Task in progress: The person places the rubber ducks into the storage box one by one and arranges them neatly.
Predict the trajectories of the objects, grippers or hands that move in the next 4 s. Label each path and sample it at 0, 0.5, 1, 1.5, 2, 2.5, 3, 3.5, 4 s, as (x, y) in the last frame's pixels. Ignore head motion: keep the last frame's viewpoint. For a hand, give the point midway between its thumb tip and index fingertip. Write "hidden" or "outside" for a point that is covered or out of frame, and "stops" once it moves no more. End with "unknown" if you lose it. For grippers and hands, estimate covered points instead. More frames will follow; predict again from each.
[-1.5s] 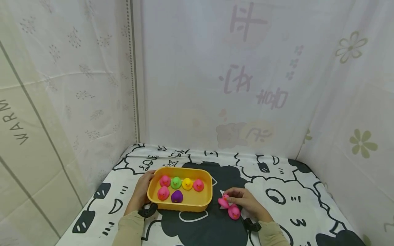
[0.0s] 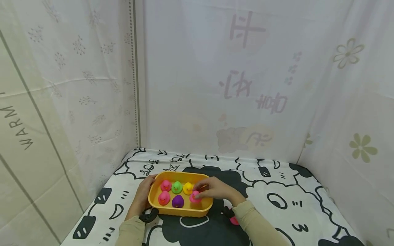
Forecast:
pink rubber duck: (195, 197) (191, 201) stops
right hand: (190, 195) (184, 202) (181, 201) (187, 195) (203, 190) (222, 193) (234, 203) (232, 214) (231, 214)

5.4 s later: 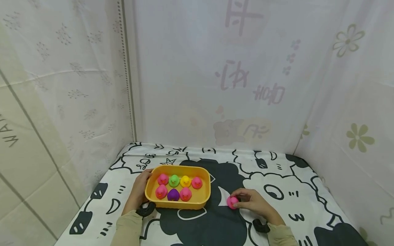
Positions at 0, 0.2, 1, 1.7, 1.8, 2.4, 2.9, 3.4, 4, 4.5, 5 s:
pink rubber duck: (233, 202) (233, 202) (234, 200) (235, 199) (235, 199) (234, 199) (233, 194) (220, 184) (202, 187) (200, 194) (198, 197)
right hand: (229, 203) (229, 202) (230, 198) (231, 197) (231, 197) (230, 197) (229, 192) (217, 182) (196, 186) (191, 193) (192, 198)

